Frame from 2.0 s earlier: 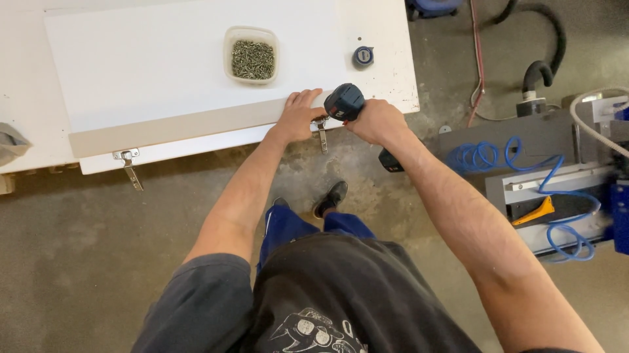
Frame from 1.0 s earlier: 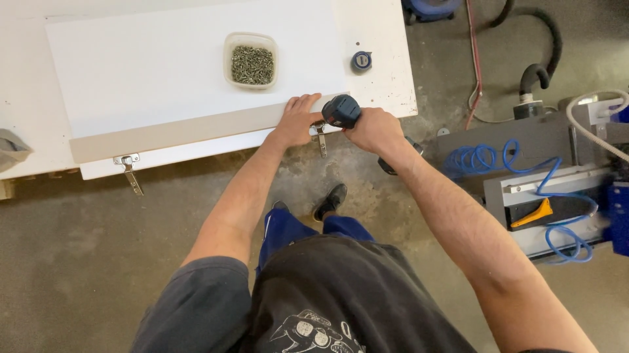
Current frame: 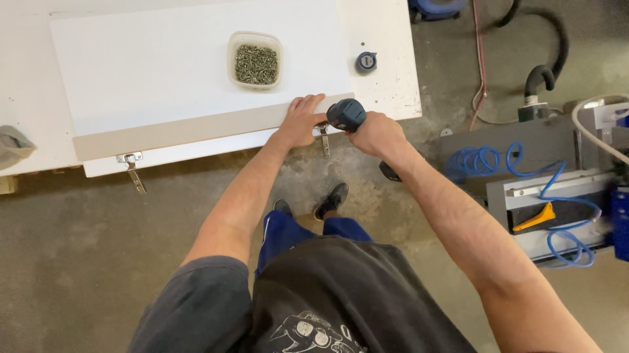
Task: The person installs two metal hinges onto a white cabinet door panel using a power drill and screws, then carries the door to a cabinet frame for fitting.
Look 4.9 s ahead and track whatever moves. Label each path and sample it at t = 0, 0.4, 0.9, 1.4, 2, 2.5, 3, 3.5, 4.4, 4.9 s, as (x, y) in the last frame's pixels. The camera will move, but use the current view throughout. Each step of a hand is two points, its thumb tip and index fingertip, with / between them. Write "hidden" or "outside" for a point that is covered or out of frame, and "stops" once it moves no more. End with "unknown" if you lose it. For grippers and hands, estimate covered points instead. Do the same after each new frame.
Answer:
dark teal cordless drill: (354, 120) (355, 116) (354, 114) (389, 171) (402, 212) (378, 189) (334, 159) (295, 174) (130, 201) (108, 162)
left hand: (308, 136)/(326, 121) (307, 136)/(327, 102) (307, 136)/(327, 102) (315, 126)/(325, 97) (231, 73)/(236, 78) (242, 75)/(244, 72) (237, 128)/(234, 125) (208, 146)/(207, 142) (106, 179)/(133, 152) (123, 171)/(142, 152)
right hand: (353, 137)/(363, 134) (350, 131)/(367, 132) (352, 131)/(367, 132) (373, 183)/(382, 186) (385, 217)/(388, 221) (359, 199)/(364, 192) (319, 173)/(317, 162) (283, 188)/(283, 173) (109, 221)/(144, 217) (98, 186)/(136, 176)

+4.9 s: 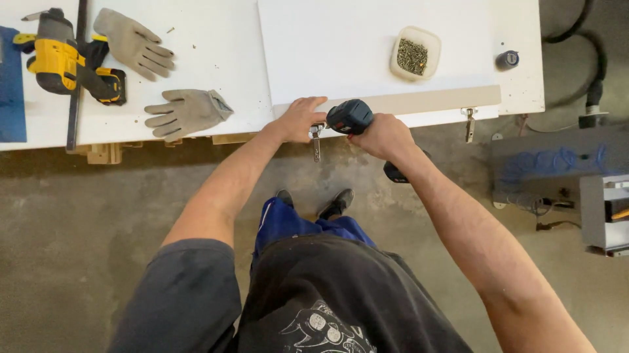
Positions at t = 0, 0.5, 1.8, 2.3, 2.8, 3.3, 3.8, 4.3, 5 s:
dark teal cordless drill: (356, 121) (350, 119) (347, 117) (348, 117) (346, 118) (360, 134) (376, 157) (403, 176) (481, 221)
left hand: (307, 138)/(329, 122) (306, 138)/(330, 121) (305, 137)/(330, 120) (303, 135)/(331, 110) (304, 137)/(330, 109) (306, 139)/(331, 107) (300, 129)/(328, 106) (340, 109)/(345, 100) (409, 60)/(410, 66)
right hand: (351, 140)/(369, 136) (346, 136)/(363, 132) (342, 133)/(360, 131) (345, 131)/(361, 132) (345, 131)/(359, 132) (355, 146)/(367, 148) (360, 169)/(374, 173) (385, 184)/(393, 192) (463, 224)/(462, 227)

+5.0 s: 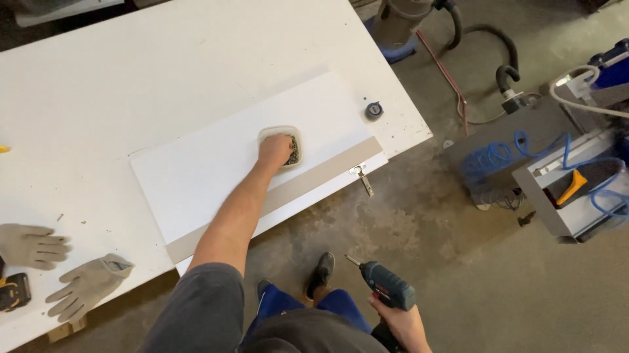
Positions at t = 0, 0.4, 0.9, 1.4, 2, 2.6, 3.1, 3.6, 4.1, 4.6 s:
dark teal cordless drill: (388, 287) (383, 270) (356, 272) (298, 298) (275, 327) (250, 323) (204, 256) (199, 250) stops
left hand: (283, 150)/(284, 155) (276, 149)/(285, 151) (275, 196)/(277, 192) (213, 289)/(214, 283) (206, 317)/(207, 312) (193, 326)/(199, 317) (207, 267)/(209, 247) (208, 262)/(213, 237) (204, 264)/(210, 238) (203, 265)/(210, 240)
right hand: (370, 298)/(374, 301) (366, 281)/(370, 284) (339, 283)/(345, 281) (281, 317)/(286, 304) (262, 347)/(268, 330) (241, 347)/(246, 332) (199, 276)/(226, 257) (194, 271)/(222, 252) (192, 272)/(219, 253) (192, 271)/(216, 255)

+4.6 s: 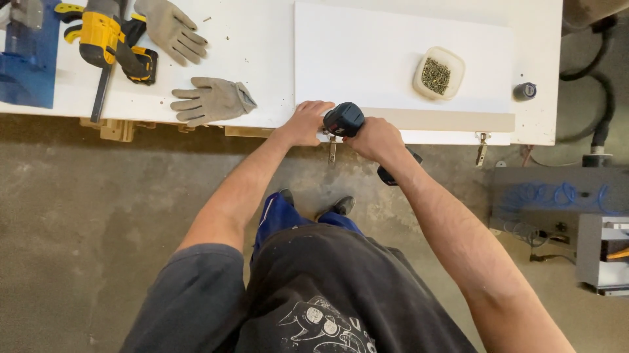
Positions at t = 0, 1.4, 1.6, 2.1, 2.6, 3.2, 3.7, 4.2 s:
dark teal cordless drill: (350, 123) (346, 122) (346, 123) (347, 123) (344, 124) (383, 171) (469, 229) (579, 174)
long beige wooden strip: (408, 120) (408, 120) (408, 120) (408, 120) (408, 120) (408, 120) (406, 115) outside
left hand: (315, 142)/(332, 123) (314, 141)/(332, 117) (314, 142)/(331, 120) (314, 142)/(333, 116) (314, 141)/(334, 112) (316, 140)/(334, 110) (370, 124)/(369, 104) (414, 13)/outside
right hand: (344, 139)/(361, 137) (342, 139)/(359, 137) (341, 138)/(360, 137) (341, 139)/(360, 137) (343, 139)/(357, 138) (366, 182)/(376, 182) (438, 229)/(436, 239) (541, 173)/(540, 183)

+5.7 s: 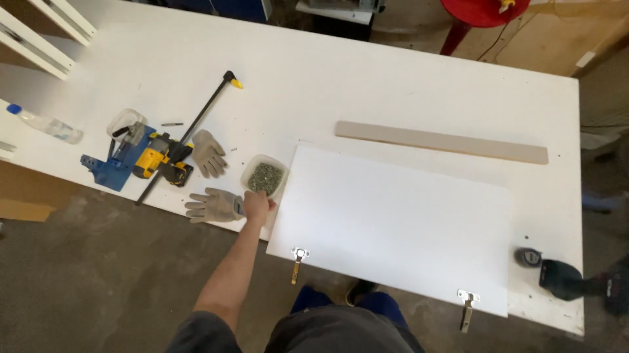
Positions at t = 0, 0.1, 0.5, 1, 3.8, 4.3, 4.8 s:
white cabinet door panel with hinges: (393, 226) (393, 226) (393, 226) (393, 226) outside outside outside
left hand: (264, 197)/(260, 198) (256, 196)/(255, 198) (298, 288)/(300, 254) (261, 292)/(242, 297) unknown

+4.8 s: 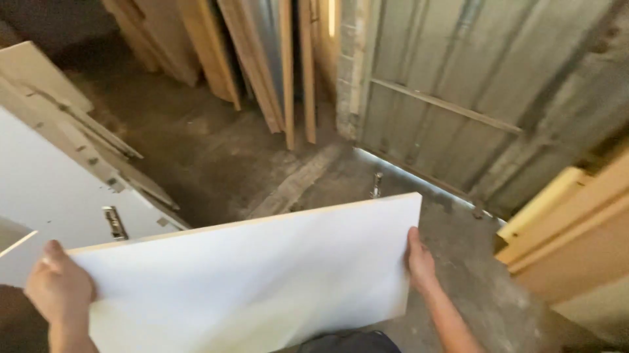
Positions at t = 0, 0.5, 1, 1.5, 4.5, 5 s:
white cabinet door panel with hinges: (255, 279) (212, 203) (176, 165) (144, 115) (103, 60) (91, 58)
left hand: (53, 250)/(64, 265) (51, 201)/(69, 226) unknown
right hand: (415, 231)/(408, 243) (298, 132)/(300, 152) (222, 74)/(231, 91) (190, 50)/(199, 70) (57, 17)/(72, 36) (85, 56)/(87, 53)

